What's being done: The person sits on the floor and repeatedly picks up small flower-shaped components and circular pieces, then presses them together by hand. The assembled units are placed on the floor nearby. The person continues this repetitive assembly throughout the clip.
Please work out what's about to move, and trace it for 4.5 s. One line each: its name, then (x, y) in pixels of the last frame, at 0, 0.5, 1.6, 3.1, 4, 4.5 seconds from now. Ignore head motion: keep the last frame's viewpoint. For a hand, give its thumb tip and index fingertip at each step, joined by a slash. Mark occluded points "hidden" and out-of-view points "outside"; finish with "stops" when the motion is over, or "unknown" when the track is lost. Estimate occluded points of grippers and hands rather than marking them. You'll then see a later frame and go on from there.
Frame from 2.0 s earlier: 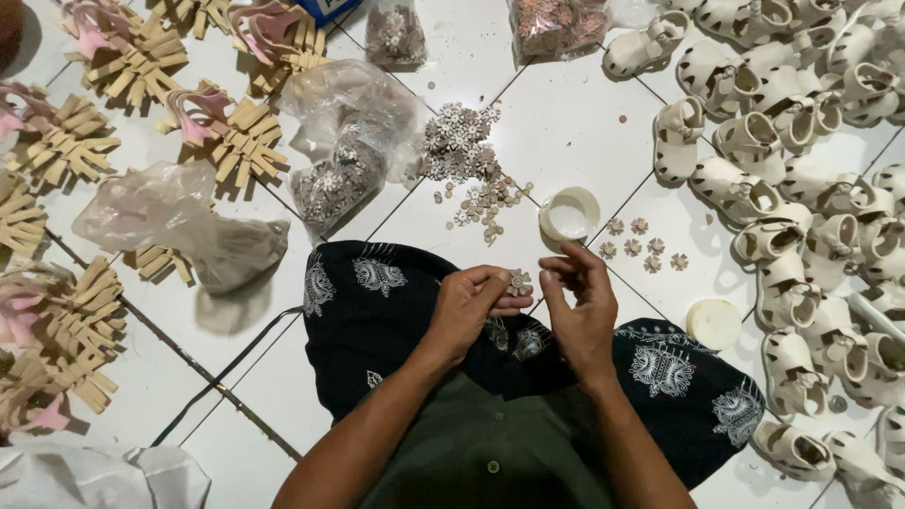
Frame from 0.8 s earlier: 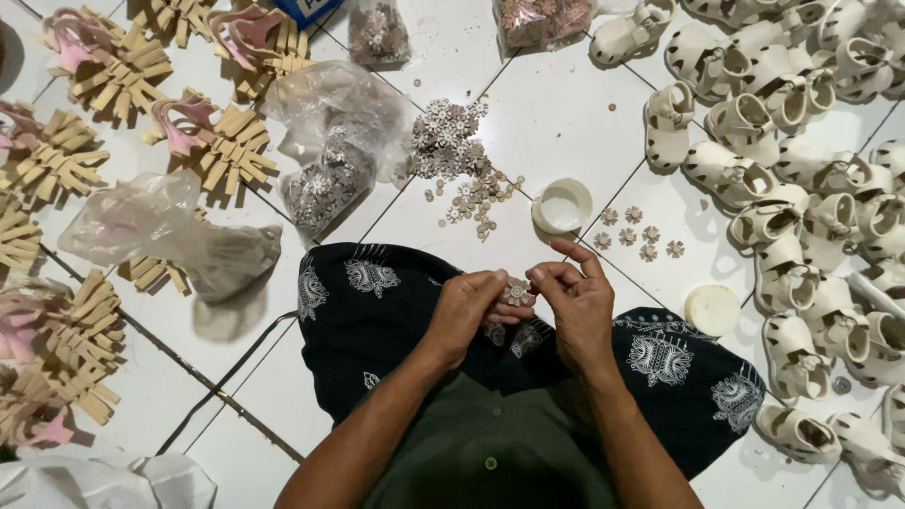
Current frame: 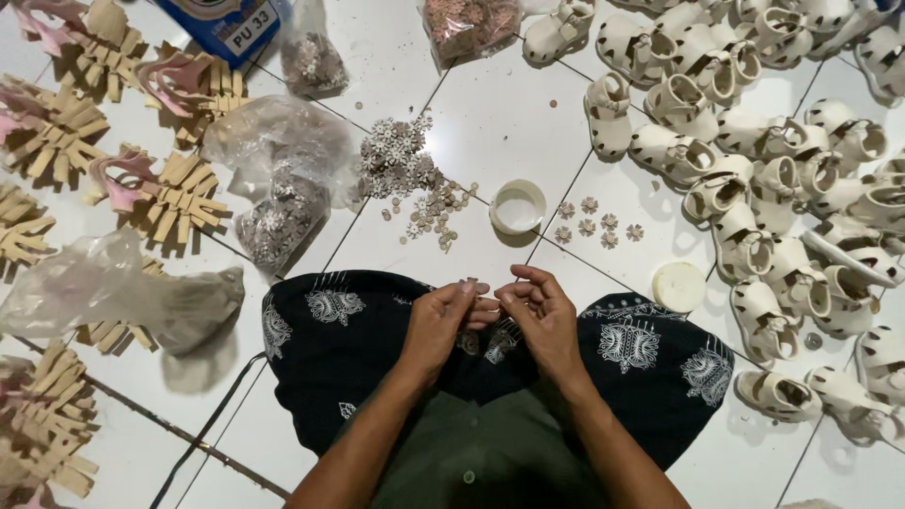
small flower-shaped piece: (470, 284) (461, 269) (480, 286) (587, 239) stops
small flower-shaped piece: hidden hidden hidden hidden (412, 183) (446, 248)
left hand: (467, 286)/(488, 290) (448, 281)/(466, 280) (407, 288)/(416, 284) (411, 251)/(403, 244) (427, 181)/(423, 182) (441, 250)/(439, 253)
right hand: (506, 297)/(512, 270) (524, 279)/(535, 255) (492, 279)/(497, 250) (473, 255)/(476, 228) (505, 257)/(509, 230) (457, 258)/(463, 221)

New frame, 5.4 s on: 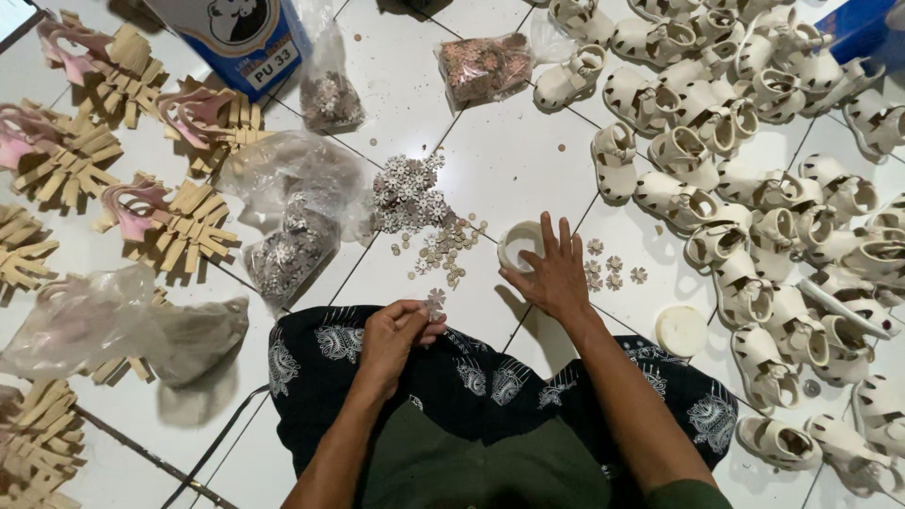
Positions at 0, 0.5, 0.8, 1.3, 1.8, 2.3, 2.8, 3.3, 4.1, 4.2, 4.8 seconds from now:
small flower-shaped piece: (436, 301) (451, 307) (475, 309) (482, 316) (484, 315) (484, 317) (477, 322) (450, 316) (426, 313) (426, 312) (467, 318)
tiny beige disc: hidden hidden hidden hidden hidden hidden hidden hidden (458, 245) (465, 250) (474, 320)
left hand: (424, 310)/(430, 311) (439, 305)/(451, 305) (462, 306)/(475, 309) (471, 312)/(484, 313) (473, 315)/(486, 313) (475, 315)/(485, 314) (466, 318)/(479, 324) (439, 315)/(451, 315) (413, 311)/(426, 312) (413, 310)/(428, 314) (453, 314)/(466, 317)
right hand: (501, 273)/(520, 256) (525, 278)/(527, 280) (540, 326)/(525, 313) (504, 349)/(488, 321) (500, 347)/(485, 316) (498, 348)/(486, 318) (510, 377)/(494, 355) (490, 302)/(497, 271) (460, 254)/(461, 231) (463, 259)/(467, 237) (484, 331)/(499, 294)

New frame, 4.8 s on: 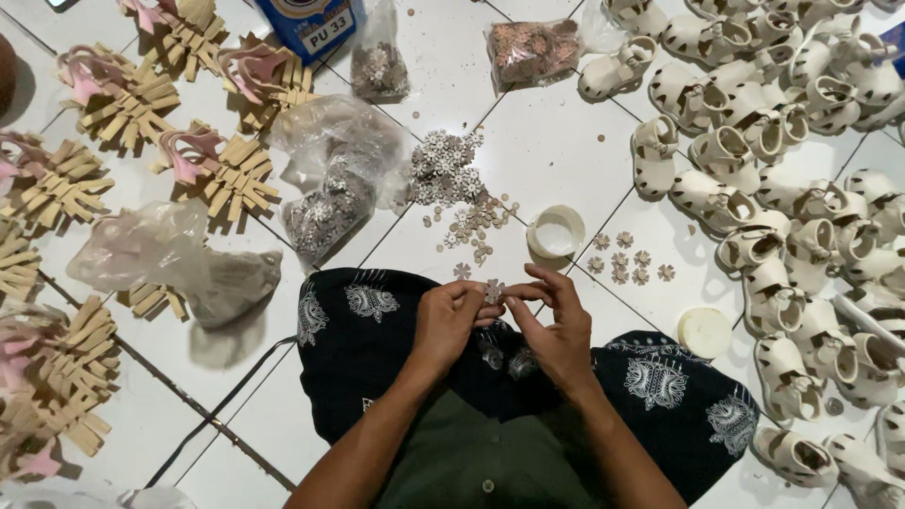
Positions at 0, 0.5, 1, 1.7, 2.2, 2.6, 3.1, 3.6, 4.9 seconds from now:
small flower-shaped piece: (493, 291) (500, 295) (504, 298) (506, 301) (509, 307) (508, 308) (507, 313) (516, 326) (652, 246)
left hand: (480, 287)/(492, 292) (488, 291)/(502, 296) (492, 293)/(507, 299) (495, 298)/(505, 303) (509, 308)/(513, 310) (514, 320)/(512, 313) (511, 318)/(511, 319) (518, 321)/(521, 327) (441, 263)/(443, 279)
right hand: (511, 303)/(530, 268) (513, 297)/(528, 268) (516, 299)/(529, 264) (521, 299)/(533, 267) (525, 305)/(537, 275) (525, 306)/(537, 275) (526, 311)/(537, 281) (529, 318)/(542, 288) (572, 273)/(584, 251)

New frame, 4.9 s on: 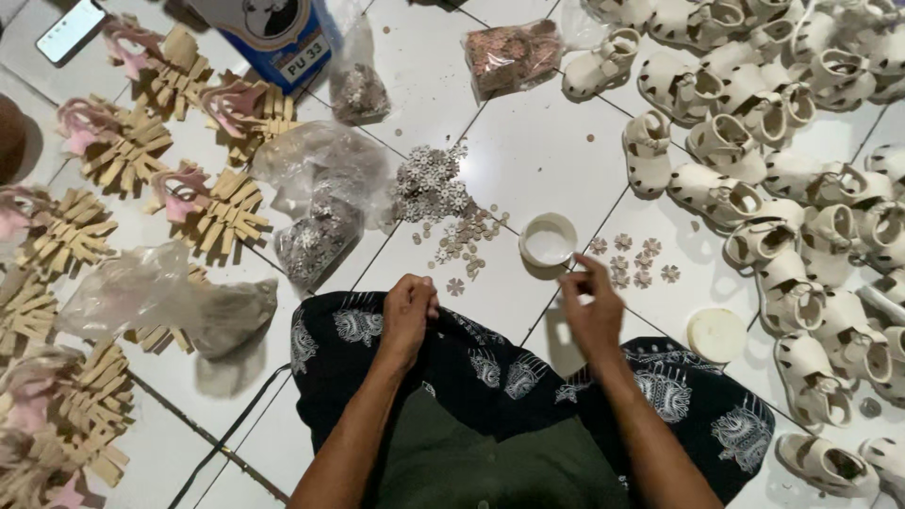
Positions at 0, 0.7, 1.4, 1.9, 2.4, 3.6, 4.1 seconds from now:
small flower-shaped piece: (455, 286) (465, 296) (466, 308) (462, 300) (466, 292) (487, 299) (487, 301)
left hand: (431, 279)/(434, 295) (443, 297)/(439, 288) (458, 303)/(465, 303) (456, 300)/(464, 301) (457, 295)/(467, 295) (481, 300)/(493, 299) (481, 303)/(492, 301)
right hand: (565, 280)/(576, 256) (470, 291)/(479, 263) (529, 265)/(547, 244) (526, 269)/(547, 251) (577, 263)/(562, 270) (504, 331)/(487, 300) (504, 335)/(491, 305)

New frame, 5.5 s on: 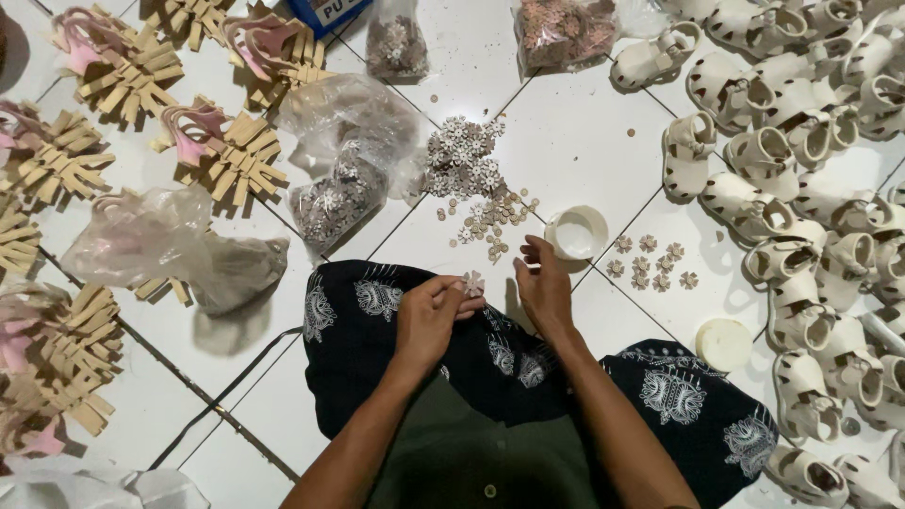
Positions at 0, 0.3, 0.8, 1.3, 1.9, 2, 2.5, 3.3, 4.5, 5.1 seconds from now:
small flower-shaped piece: (472, 284) (459, 278) (481, 282) (502, 284) (500, 284) (501, 285) (506, 287) (513, 294) (530, 316) (525, 313)
tiny beige disc: hidden (505, 245) (523, 262) (521, 292) (544, 290) (546, 291) (548, 299) (518, 296) hidden (525, 313)
left hand: (459, 285)/(471, 285) (446, 279)/(460, 281) (468, 282)/(481, 283) (491, 283)/(503, 284) (487, 285)/(499, 287) (487, 285)/(499, 287) (493, 287)/(506, 289) (503, 293)/(515, 292) (529, 317)/(535, 318) (518, 312)/(528, 313)
right hand: (518, 261)/(528, 238) (505, 251)/(510, 225) (523, 261)/(534, 243) (528, 294)/(541, 279) (555, 293)/(569, 273) (555, 294)/(570, 274) (561, 301)/(572, 281) (528, 304)/(549, 274) (544, 310)/(557, 276) (538, 319)/(554, 279)

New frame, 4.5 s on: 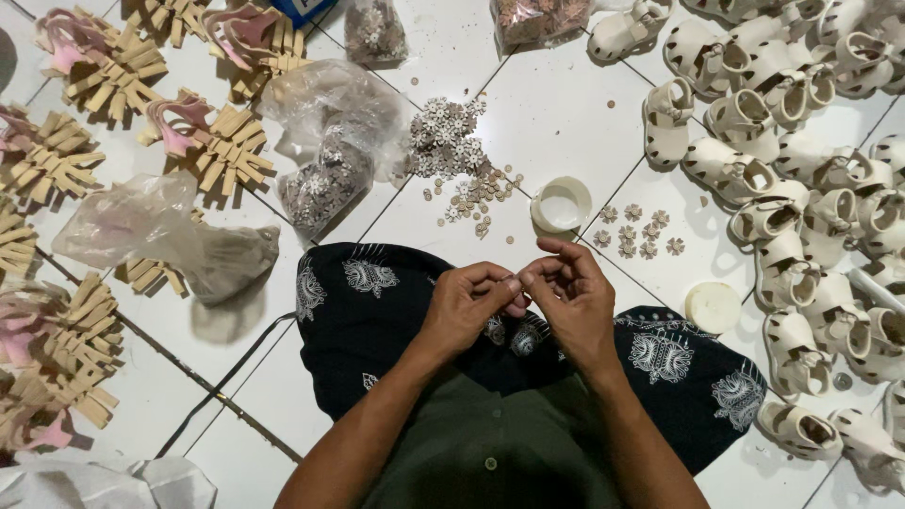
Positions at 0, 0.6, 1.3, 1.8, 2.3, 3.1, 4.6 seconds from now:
small flower-shaped piece: (516, 283) (511, 281) (508, 278) (512, 283) (510, 284) (650, 233) (614, 195)
left hand: (515, 283)/(521, 285) (504, 280)/(515, 281) (469, 258)/(508, 275) (501, 280)/(512, 281) (507, 287)/(511, 287) (517, 304)/(511, 272) (443, 214)/(438, 210)
right hand: (528, 275)/(540, 241) (524, 284)/(538, 246) (533, 278)/(553, 243) (530, 277)/(543, 242) (527, 280)/(539, 243) (636, 230)/(658, 212) (545, 273)/(546, 255)

